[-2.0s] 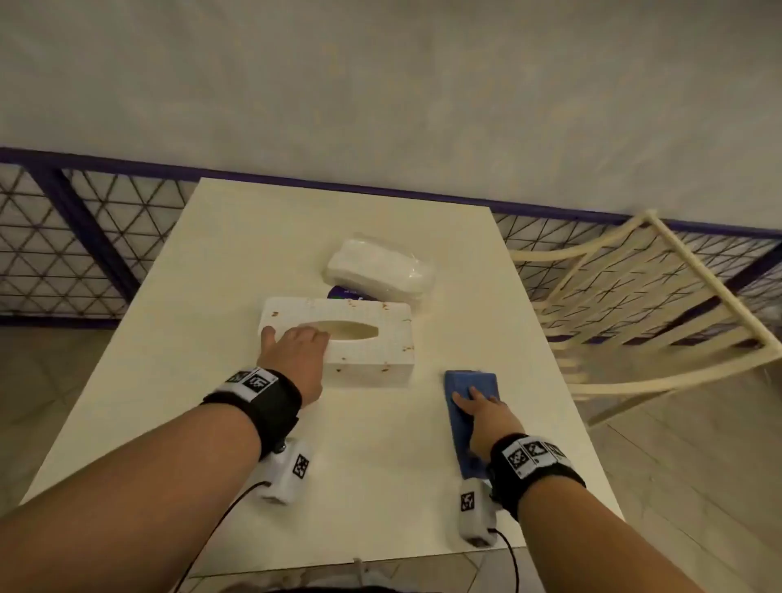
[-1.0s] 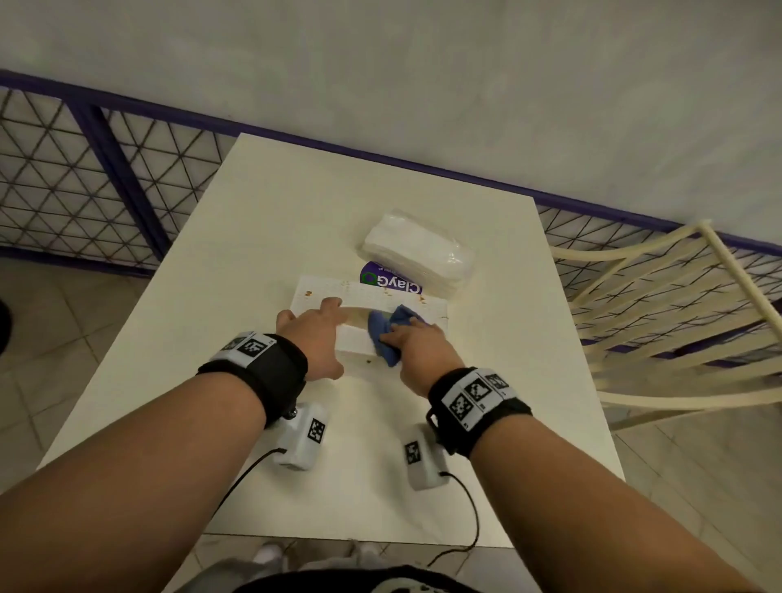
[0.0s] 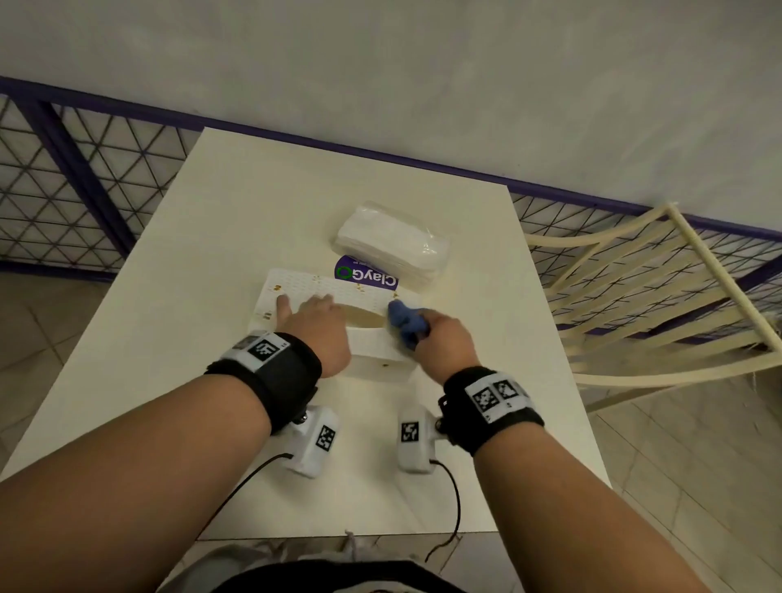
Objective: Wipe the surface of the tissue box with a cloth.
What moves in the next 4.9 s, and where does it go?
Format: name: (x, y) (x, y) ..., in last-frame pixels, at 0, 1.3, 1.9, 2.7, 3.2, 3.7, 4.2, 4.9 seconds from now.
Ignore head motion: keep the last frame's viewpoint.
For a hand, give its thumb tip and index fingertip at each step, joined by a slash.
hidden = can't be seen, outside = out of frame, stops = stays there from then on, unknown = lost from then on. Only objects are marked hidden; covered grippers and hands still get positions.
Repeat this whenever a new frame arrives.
white tissue box cover: (346, 320) (339, 315) (336, 313) (343, 318) (340, 318) (339, 316) (339, 319) (336, 342)
blue cloth: (407, 322) (405, 310) (399, 306) (368, 352) (372, 341) (372, 334) (366, 331) (394, 311)
left hand: (336, 341)/(339, 312) (366, 344)/(367, 328) (367, 341)/(365, 325) (348, 384)/(330, 339) (348, 385)/(330, 342) (350, 384)/(329, 339) (347, 383)/(329, 337) (329, 404)/(312, 337)
right hand: (415, 336)/(402, 328) (390, 329)/(394, 297) (386, 328)/(386, 291) (358, 379)/(363, 346) (356, 374)/(363, 330) (348, 366)/(365, 325) (352, 362)/(357, 323) (394, 322)/(389, 317)

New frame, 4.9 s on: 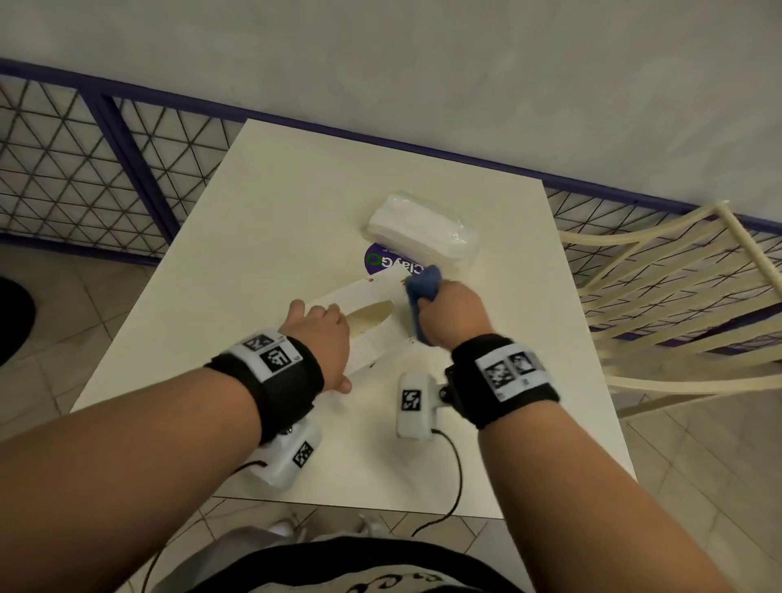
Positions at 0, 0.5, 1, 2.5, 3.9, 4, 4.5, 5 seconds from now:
white tissue box cover: (364, 323) (360, 314) (359, 315) (346, 331) (342, 336) (342, 335) (338, 335) (352, 318)
blue cloth: (423, 295) (385, 320) (387, 318) (371, 304) (383, 274) (383, 274) (370, 289) (299, 317)
left hand: (356, 381)/(341, 316) (352, 384)/(339, 328) (354, 385)/(338, 326) (327, 375)/(315, 317) (327, 375)/(315, 307) (327, 375)/(315, 304) (324, 372)/(287, 290) (316, 384)/(281, 322)
right hand: (422, 304)/(417, 300) (359, 345)/(385, 317) (364, 339)/(392, 310) (360, 332)/(367, 300) (377, 298)/(385, 268) (379, 302)/(390, 264) (382, 283)/(376, 286) (282, 346)/(286, 312)

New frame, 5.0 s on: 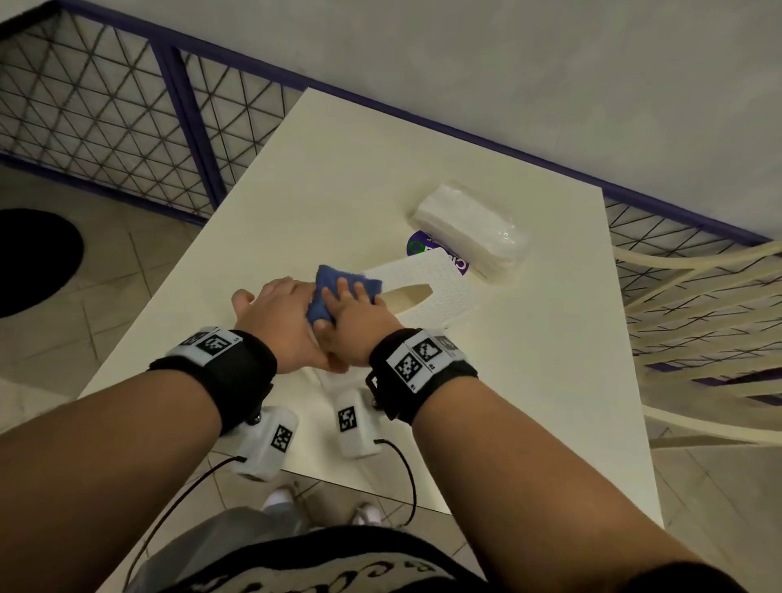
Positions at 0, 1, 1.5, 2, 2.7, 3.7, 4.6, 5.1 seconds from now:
white tissue box cover: (393, 303) (392, 306) (391, 309) (388, 314) (448, 275) (425, 301) (418, 310) (401, 258)
blue cloth: (340, 293) (347, 329) (399, 314) (465, 307) (428, 330) (475, 262) (491, 302) (566, 286)
left hand: (350, 364)/(322, 296) (344, 368)/(317, 289) (349, 372)/(315, 305) (354, 362)/(323, 279) (417, 280)/(429, 272) (422, 269)/(431, 248) (420, 317)/(439, 258) (400, 319)/(418, 238)
right hand: (320, 320)/(326, 287) (345, 363)/(322, 333) (381, 339)/(381, 314) (480, 303)/(477, 285) (422, 341)/(425, 295) (463, 251)/(494, 211) (498, 270)/(495, 288) (604, 264)/(585, 260)

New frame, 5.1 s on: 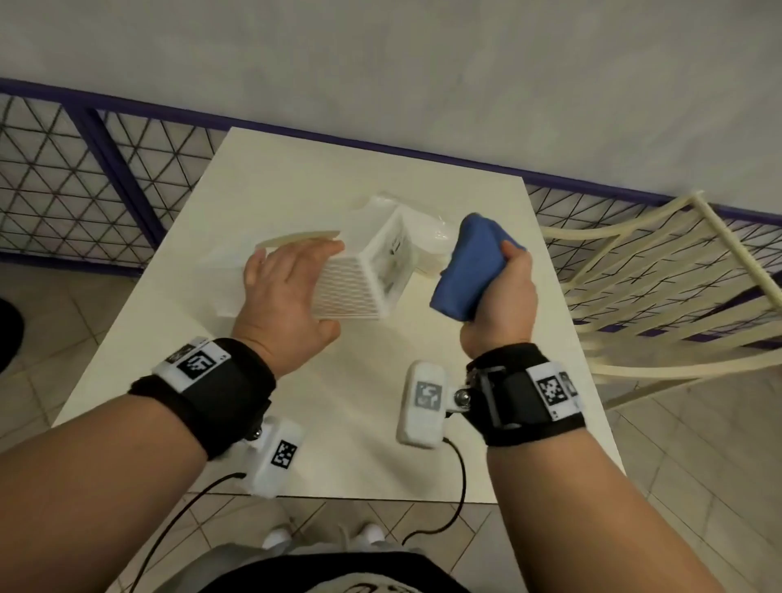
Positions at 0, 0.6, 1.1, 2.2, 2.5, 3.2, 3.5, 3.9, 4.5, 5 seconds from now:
white tissue box cover: (324, 267) (331, 290) (349, 298) (365, 256) (356, 280) (407, 276) (363, 291) (355, 286) (356, 281) (334, 258)
blue cloth: (472, 264) (377, 271) (412, 274) (357, 254) (419, 260) (339, 281) (432, 281) (412, 276) (431, 283) (472, 241)
left hand: (335, 323)/(336, 246) (346, 325)/(347, 257) (337, 334)/(342, 262) (336, 302)/(307, 234) (321, 327)/(298, 258) (338, 317)/(325, 265) (325, 333)/(313, 265) (326, 328)/(314, 264) (328, 330)/(325, 216) (317, 291)/(308, 231)
right hand: (499, 239)/(481, 238) (378, 235)/(402, 206) (420, 231)/(400, 258) (350, 219)/(366, 189) (403, 228)/(427, 217) (320, 252)/(340, 216) (442, 245)/(454, 239) (418, 244)/(429, 231) (438, 259)/(435, 275) (492, 206)/(472, 219)

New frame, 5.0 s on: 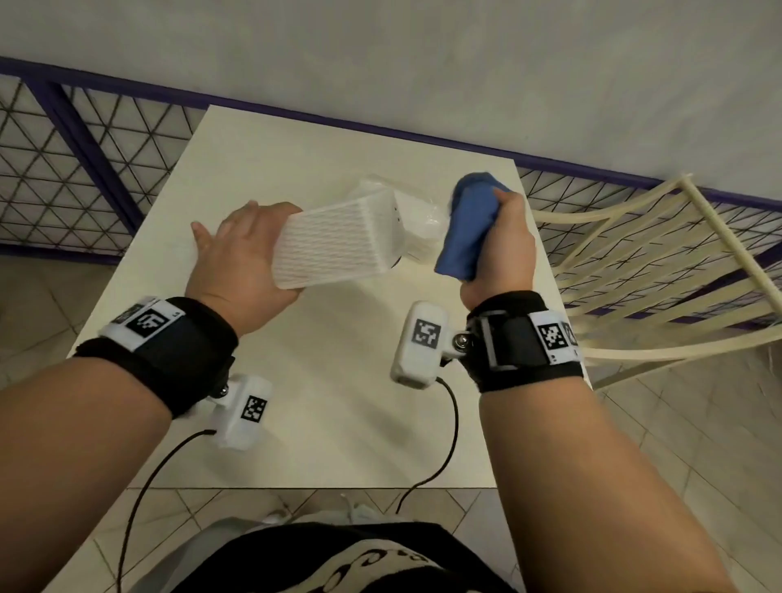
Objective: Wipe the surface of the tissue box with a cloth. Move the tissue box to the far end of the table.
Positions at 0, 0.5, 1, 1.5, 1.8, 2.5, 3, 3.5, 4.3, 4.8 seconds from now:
white tissue box cover: (324, 245) (318, 259) (299, 268) (324, 284) (286, 299) (309, 303) (302, 300) (305, 299) (304, 290) (298, 244)
blue cloth: (469, 226) (387, 244) (342, 254) (405, 270) (453, 333) (396, 323) stops
left hand: (306, 279)/(295, 215) (301, 302)/(301, 234) (293, 308)/(286, 234) (296, 322)/(303, 256) (306, 334)/(323, 287) (306, 356)/(340, 319) (318, 388)/(319, 359) (313, 379)/(324, 345) (317, 364)/(328, 349) (259, 396)/(282, 387)
right hand: (489, 188)/(467, 202) (388, 196)/(383, 212) (346, 199)/(358, 200) (411, 237)/(399, 255) (457, 305)/(453, 312) (383, 302)/(379, 265) (309, 343)/(310, 307) (311, 340)/(313, 311) (312, 323)/(307, 292) (316, 265)/(307, 228)

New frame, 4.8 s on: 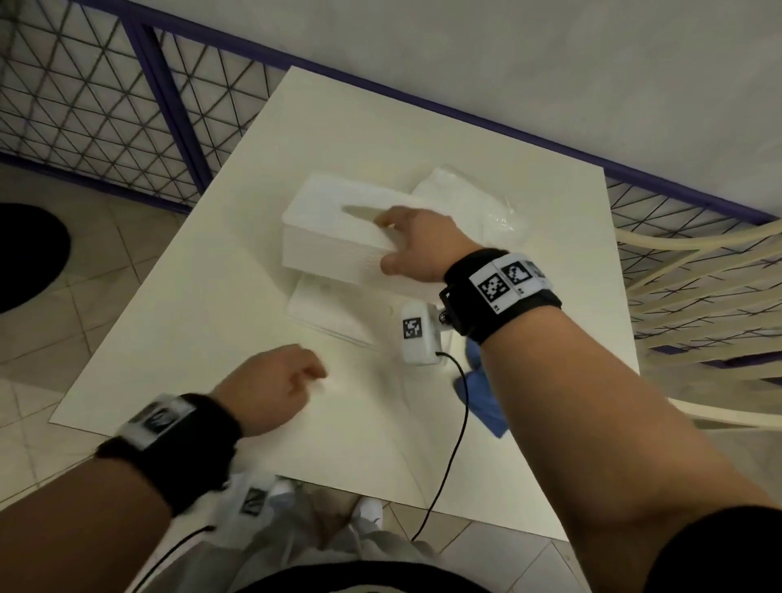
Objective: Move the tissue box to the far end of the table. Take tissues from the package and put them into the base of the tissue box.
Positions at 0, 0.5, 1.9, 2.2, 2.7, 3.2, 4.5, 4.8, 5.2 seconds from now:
white tissue box cover: (367, 235) hidden (329, 181) stops
plastic-wrapped tissue pack: (470, 208) (470, 208) hidden (279, 241) (232, 305) (207, 331) (210, 336) (214, 338) (229, 319)
flat white tissue box base: (354, 313) (354, 313) (354, 313) (354, 313) (376, 301) (323, 299) stops

